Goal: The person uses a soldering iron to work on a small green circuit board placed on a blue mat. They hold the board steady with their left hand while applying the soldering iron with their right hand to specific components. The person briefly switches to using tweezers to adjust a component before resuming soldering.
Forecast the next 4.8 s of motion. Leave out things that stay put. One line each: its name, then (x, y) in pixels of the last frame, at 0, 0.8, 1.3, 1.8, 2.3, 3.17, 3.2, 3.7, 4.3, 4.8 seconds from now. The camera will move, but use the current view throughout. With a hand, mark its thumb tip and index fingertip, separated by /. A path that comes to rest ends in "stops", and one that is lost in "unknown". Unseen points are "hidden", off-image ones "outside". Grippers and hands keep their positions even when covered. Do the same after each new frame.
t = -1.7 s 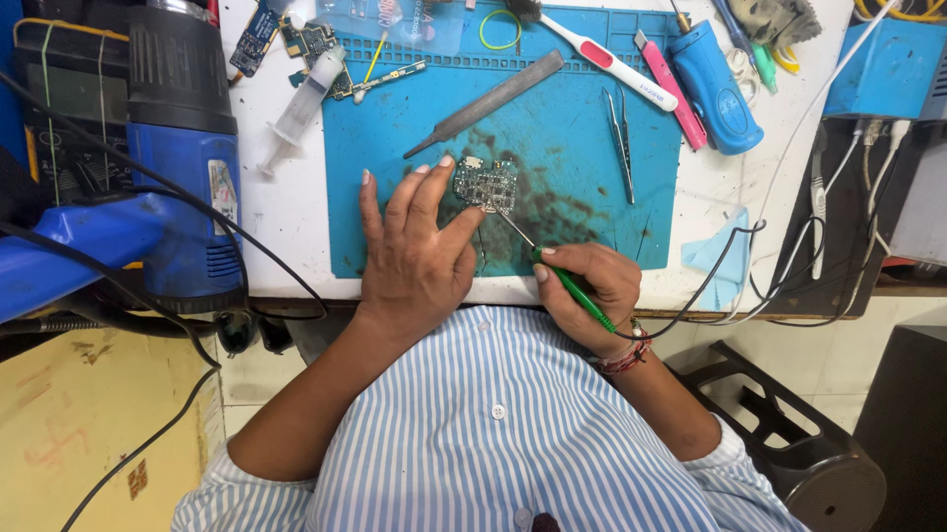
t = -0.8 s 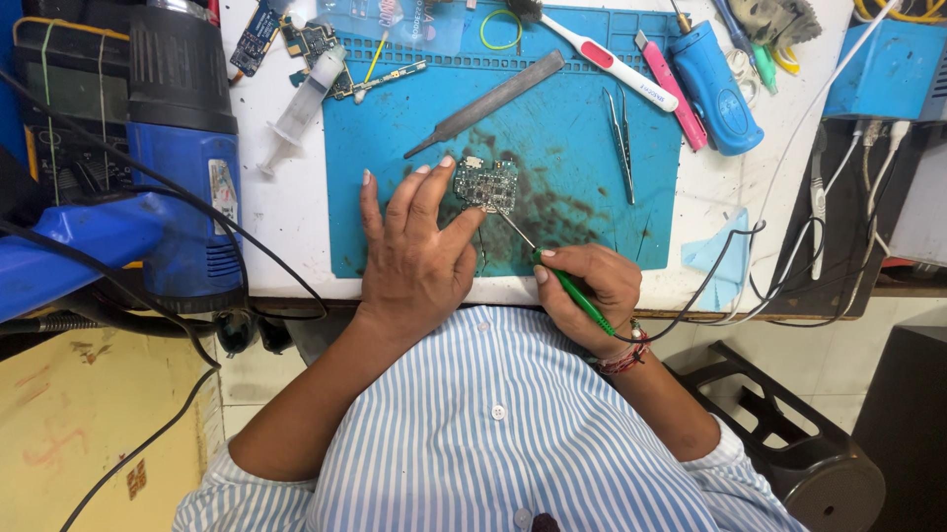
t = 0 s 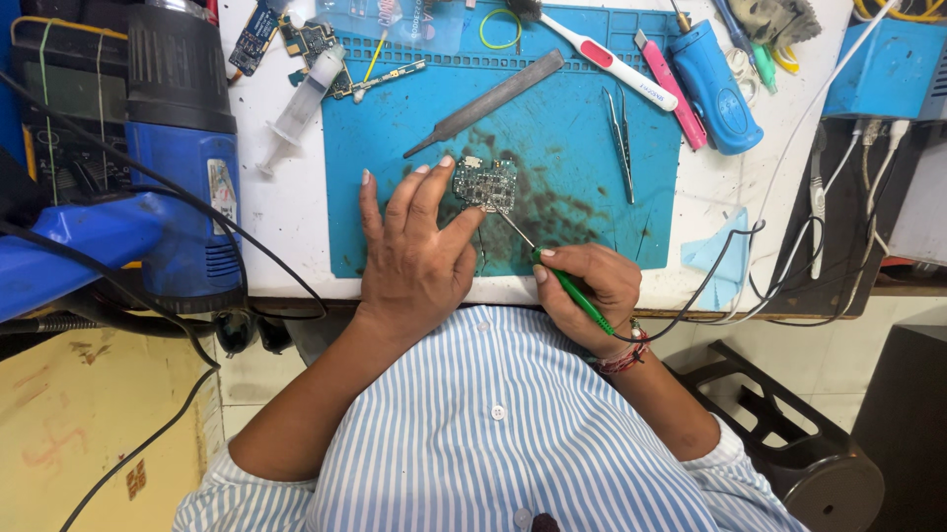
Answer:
green-handled soldering iron: (562, 278) (560, 278) (559, 278) (558, 278) (571, 277) (557, 251) (556, 252) (549, 276) stops
left hand: (469, 237)/(475, 212) (470, 236)/(478, 211) (470, 237)/(478, 212) (470, 236)/(476, 211) (469, 235)/(469, 186) (467, 220)/(449, 161) (467, 219)/(450, 161) (476, 251)/(467, 218) (486, 258)/(478, 229) (484, 254)/(480, 225)
right hand: (541, 268)/(546, 257) (540, 271)/(543, 257) (538, 271)/(541, 256) (537, 269)/(540, 254) (557, 270)/(564, 256) (542, 239)/(547, 224) (540, 238)/(546, 223) (533, 263)/(541, 253) stops

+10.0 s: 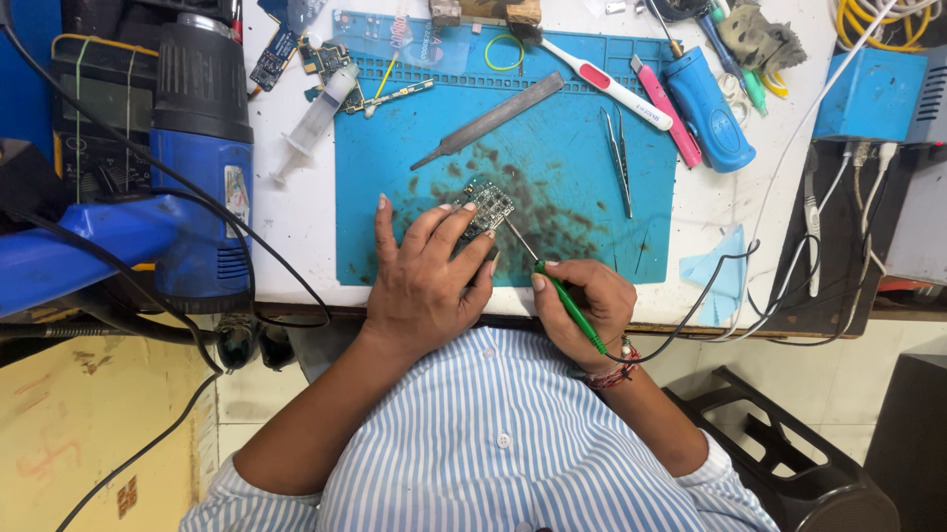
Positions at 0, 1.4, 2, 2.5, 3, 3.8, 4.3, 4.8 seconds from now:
left hand: (490, 267)/(484, 237) (489, 265)/(484, 237) (489, 265)/(482, 239) (484, 262)/(475, 229) stops

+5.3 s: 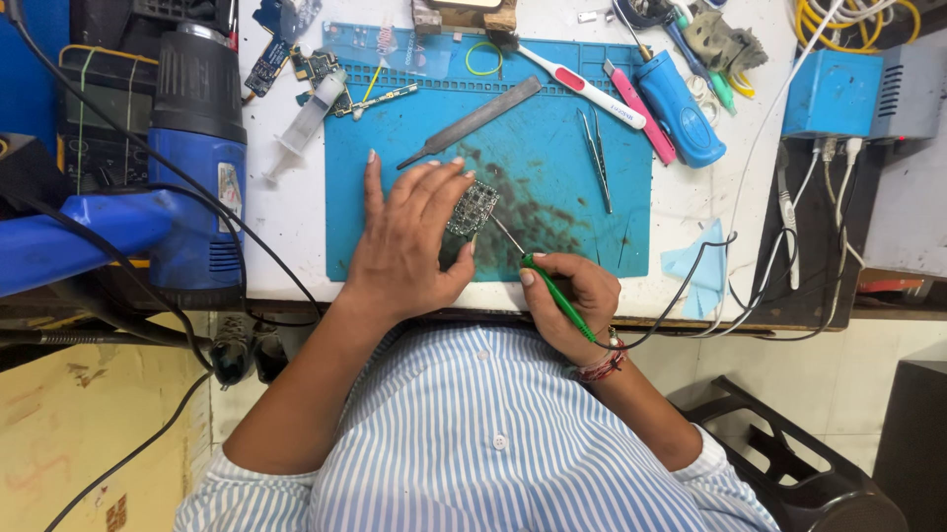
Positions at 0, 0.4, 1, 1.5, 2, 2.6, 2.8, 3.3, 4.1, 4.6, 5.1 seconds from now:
left hand: (469, 249)/(466, 178) (471, 244)/(465, 198) stops

